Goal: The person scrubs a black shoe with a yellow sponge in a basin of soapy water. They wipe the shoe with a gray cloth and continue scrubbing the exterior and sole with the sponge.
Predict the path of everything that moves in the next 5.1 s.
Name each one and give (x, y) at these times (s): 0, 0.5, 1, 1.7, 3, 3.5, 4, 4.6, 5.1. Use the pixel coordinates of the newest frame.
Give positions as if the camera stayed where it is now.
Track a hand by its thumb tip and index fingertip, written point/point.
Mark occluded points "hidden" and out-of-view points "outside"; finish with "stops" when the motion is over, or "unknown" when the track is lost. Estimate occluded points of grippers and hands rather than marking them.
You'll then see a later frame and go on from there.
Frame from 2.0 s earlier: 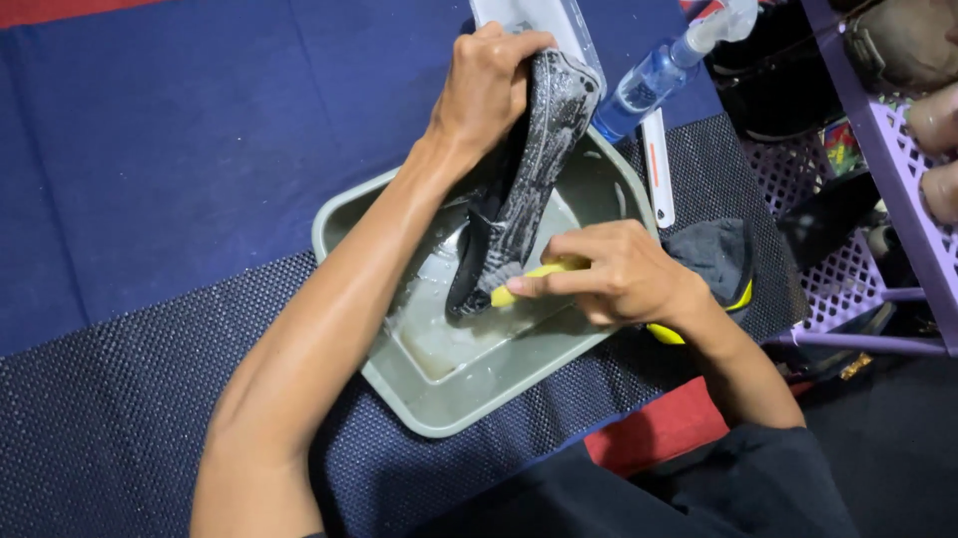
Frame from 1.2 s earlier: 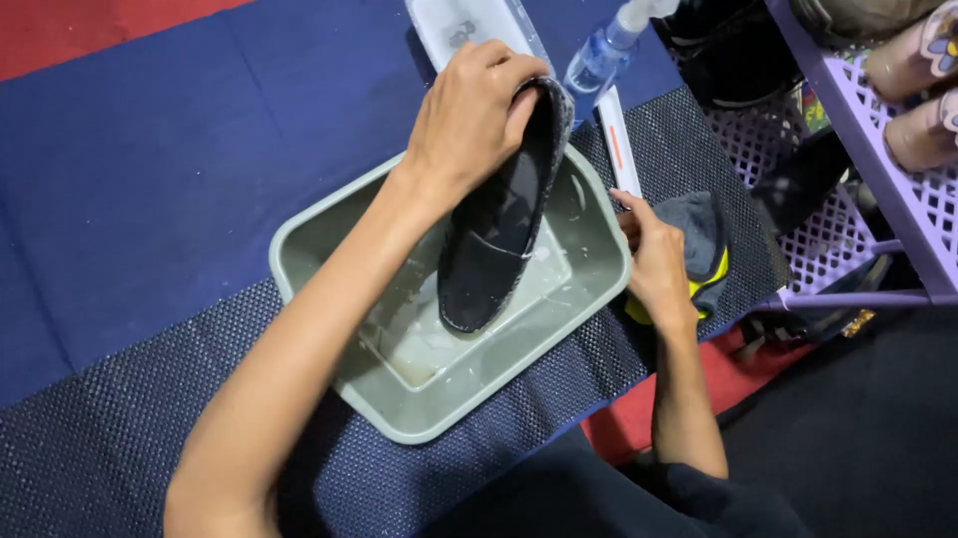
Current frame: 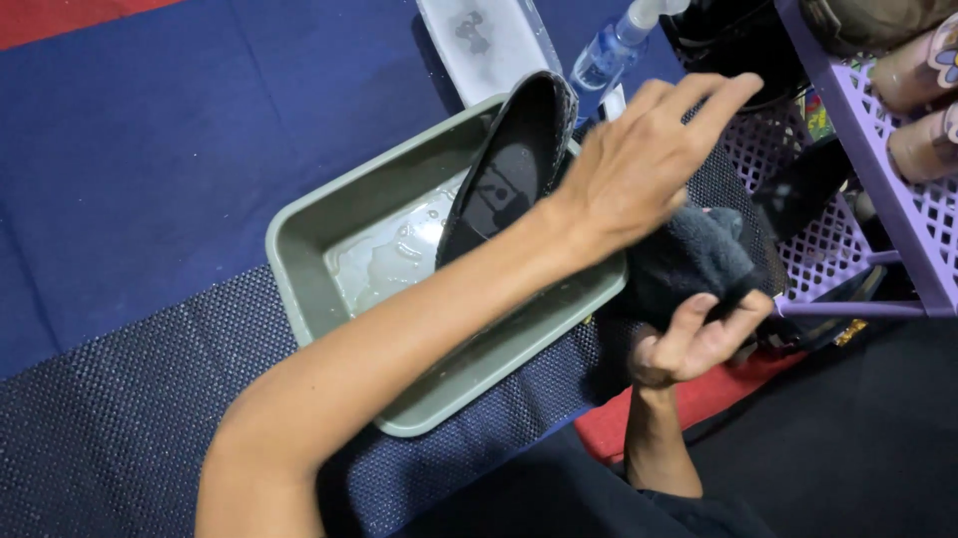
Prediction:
gray and yellow cloth: (692, 262) (724, 196) (720, 228) (715, 295) (668, 401) (642, 323) (767, 197) (532, 113) (547, 192)
left hand: (662, 128)/(745, 81) (717, 284)/(683, 165) (704, 252)/(674, 228) (537, 343)/(571, 323) (488, 437)/(555, 461) (634, 437)/(679, 352) (497, 109)/(537, 44) (500, 78)/(506, 68) (493, 68)/(495, 70)
right hand: (699, 294)/(712, 288) (743, 198)/(754, 153) (802, 185)/(800, 244) (869, 244)/(889, 221) (796, 360)/(771, 337) (703, 332)/(697, 328) (780, 200)/(847, 191) (590, 171)/(533, 89) (577, 245)/(508, 202)

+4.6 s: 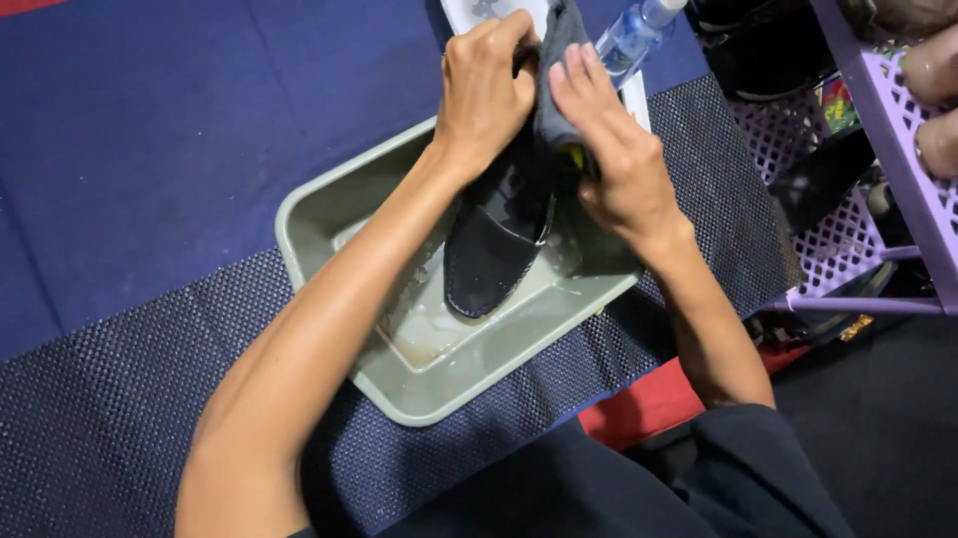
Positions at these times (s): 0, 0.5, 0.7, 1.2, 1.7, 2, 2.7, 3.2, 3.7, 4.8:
black loafer shoe: (512, 194) (500, 173) (488, 162) (479, 168) (490, 160) (495, 162) (507, 175) (522, 175) (520, 189) (518, 187)
gray and yellow cloth: (560, 97) (570, 181) (600, 205) (540, 142) (474, 253) (470, 330) (721, 246) (738, 248) (632, 247) (514, 361)
left hand: (520, 61)/(527, 51) (514, 50)/(516, 53) (510, 43)/(527, 42) (506, 45)/(530, 19) (493, 48)/(522, 20) (507, 37)/(518, 18) (492, 70)/(505, 1) (539, 264)/(498, 250) (511, 292)/(526, 248) (495, 269)/(530, 223)
right hand: (612, 161)/(559, 73) (595, 238)/(528, 191) (650, 228)/(593, 188) (575, 206)/(498, 127) (526, 329)/(434, 261) (518, 352)/(440, 328) (743, 260)/(736, 206) (757, 268)/(747, 214) (613, 277)/(606, 220) (507, 386)/(477, 372)

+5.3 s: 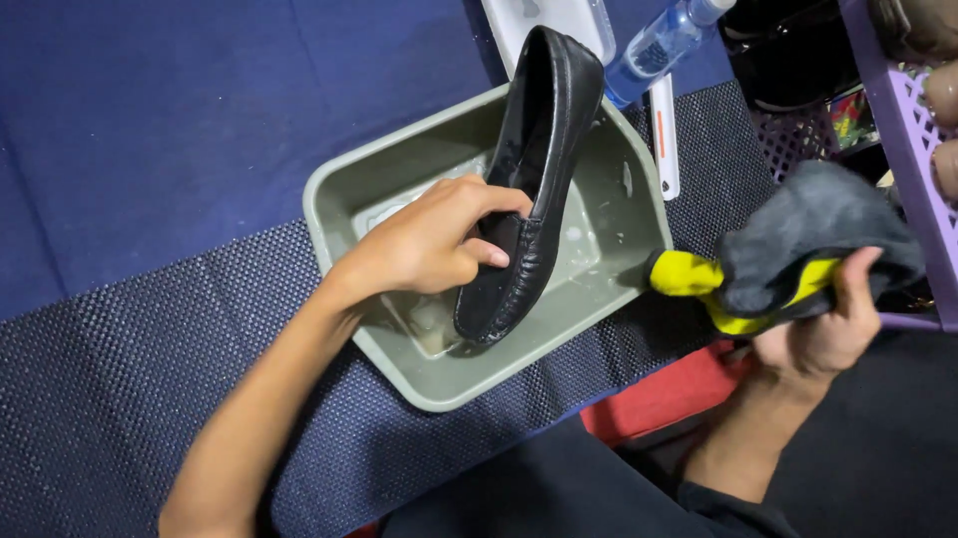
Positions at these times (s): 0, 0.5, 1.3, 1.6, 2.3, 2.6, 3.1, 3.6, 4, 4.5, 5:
black loafer shoe: (533, 187) (545, 181) (531, 187) (535, 183) (502, 228) (476, 230) (520, 221) (527, 283) (526, 273) (557, 232) (554, 217)
gray and yellow cloth: (801, 247) (614, 353) (661, 286) (597, 378) (671, 239) (747, 244) (533, 331) (699, 217) (646, 229) (755, 224) (731, 246)
left hand: (494, 254)/(517, 238) (512, 250)/(516, 230) (511, 247)/(514, 241) (510, 248)/(514, 243) (488, 282)/(521, 250) (471, 228)/(471, 253) (506, 238)/(469, 291) (548, 289)/(486, 330) (565, 326)/(514, 341) (529, 290)/(496, 283) (522, 270)/(503, 251)
right hand: (875, 248)/(829, 204) (675, 354)/(672, 361) (707, 282)/(762, 260) (583, 341)/(597, 379) (694, 247)/(695, 201) (718, 260)/(728, 202) (520, 334)/(522, 348) (717, 217)/(664, 180) (643, 190)/(619, 192) (790, 216)/(769, 179) (636, 272)/(679, 189)

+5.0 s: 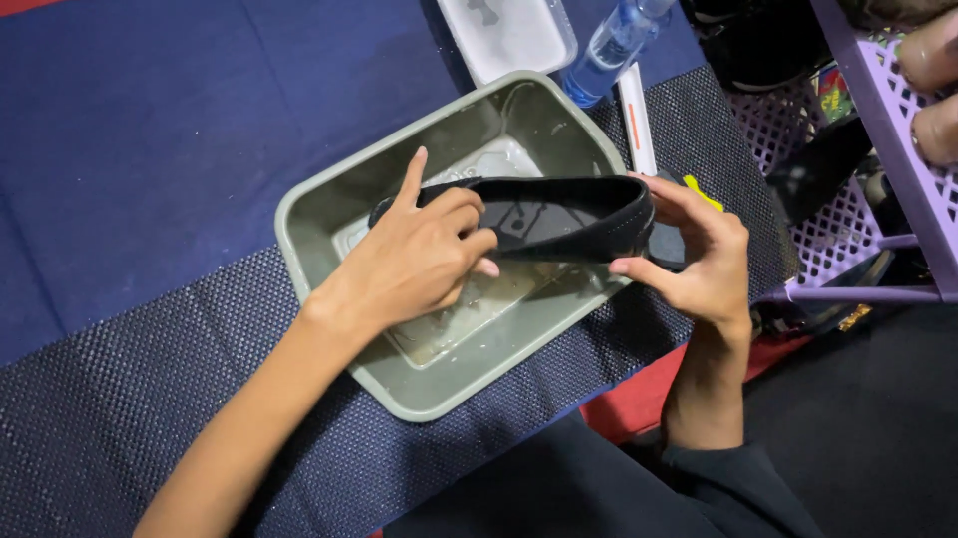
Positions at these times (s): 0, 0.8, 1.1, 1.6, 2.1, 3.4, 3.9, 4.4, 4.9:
black loafer shoe: (521, 218) (459, 278) (446, 304) (484, 301) (427, 278) (427, 251) stops
blue spray bottle: (618, 42) (618, 42) (618, 42) (618, 42) (618, 42) (552, 259) (666, 40) (631, 33) (597, 26)
left hand: (495, 273)/(475, 255) (539, 368)/(510, 371) (527, 408)/(502, 411) (449, 426)/(449, 412) (414, 429)/(362, 348) (445, 375)/(380, 314) (451, 371)/(384, 297) (451, 373)/(383, 304) (459, 369)/(385, 303)
right hand: (606, 266)/(640, 180) (533, 368)/(566, 266) (668, 254)/(704, 217) (616, 277)/(625, 231) (614, 235)/(617, 190) (552, 287)/(496, 261) outside unknown

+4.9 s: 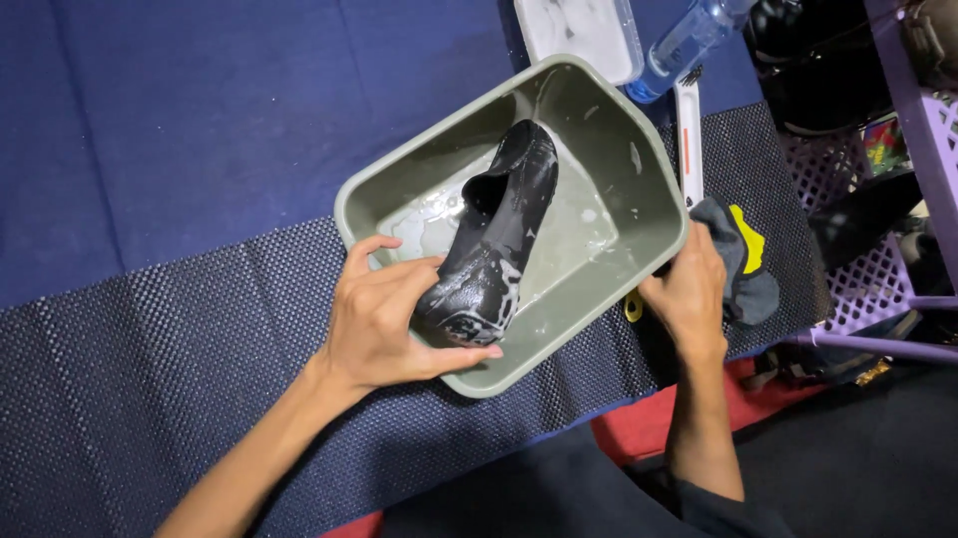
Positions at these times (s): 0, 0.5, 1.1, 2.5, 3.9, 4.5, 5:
black loafer shoe: (491, 236) (496, 234) (496, 232) (501, 242) (552, 225) (582, 213) (589, 209)
yellow-handled brush: (635, 303) (750, 224) (567, 277) (530, 355) (699, 321) (752, 307) (736, 317)
left hand: (502, 356)/(440, 282) (509, 352)/(444, 279) (510, 349)/(447, 275) (515, 355)/(481, 288) (611, 354)/(596, 277) (618, 316)/(650, 244) (615, 321)/(650, 237)
right hand: (631, 262)/(667, 218) (757, 224)/(758, 221) (565, 292)/(555, 265) (582, 384)/(536, 355) (686, 411)/(646, 335) (721, 351)/(676, 323) (730, 331)/(698, 317)

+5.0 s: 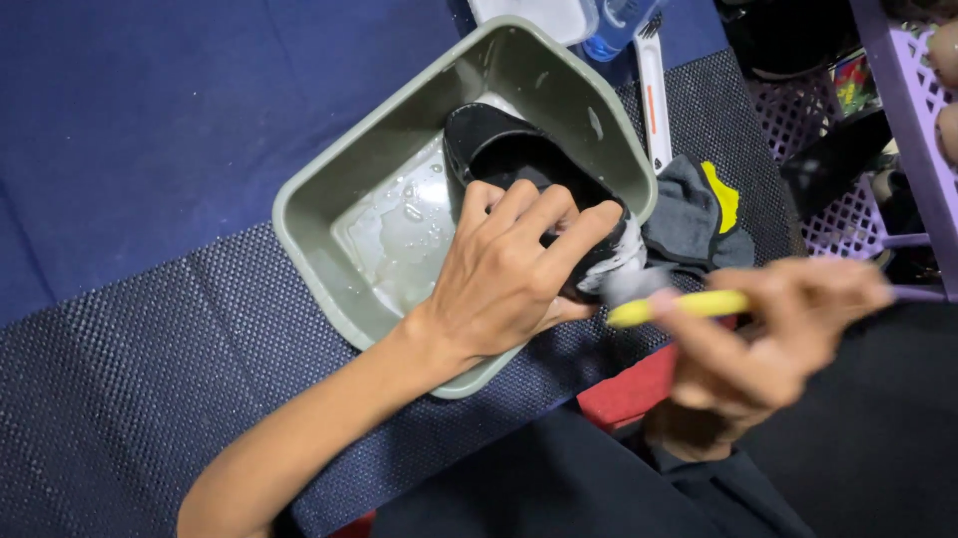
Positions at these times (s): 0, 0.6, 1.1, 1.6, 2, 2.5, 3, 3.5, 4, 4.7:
black loafer shoe: (539, 191) (529, 194) (508, 211) (477, 218) (466, 227) (473, 233) (472, 233) (461, 226) (448, 222) (445, 224)
yellow-handled brush: (689, 305) (678, 315) (593, 338) (602, 319) (575, 328) (540, 337) (518, 350) (536, 287) (521, 226) (540, 186)
left hand: (581, 305)/(603, 216) (604, 313)/(576, 206) (538, 336)/(519, 213) (506, 338)/(464, 237) (489, 352)/(460, 261) (473, 349)/(490, 282) (444, 338)/(485, 288) (437, 343)/(449, 283) (436, 325)/(418, 278) (430, 333)/(399, 280)
right hand: (693, 308)/(660, 296) (676, 313)/(625, 317) (608, 354)/(570, 340) (576, 349)/(549, 345) (579, 399)/(529, 342) (540, 380)/(518, 328) (539, 357)/(492, 343) (549, 293)/(506, 288) (541, 257)/(506, 247) (548, 217)/(530, 212)

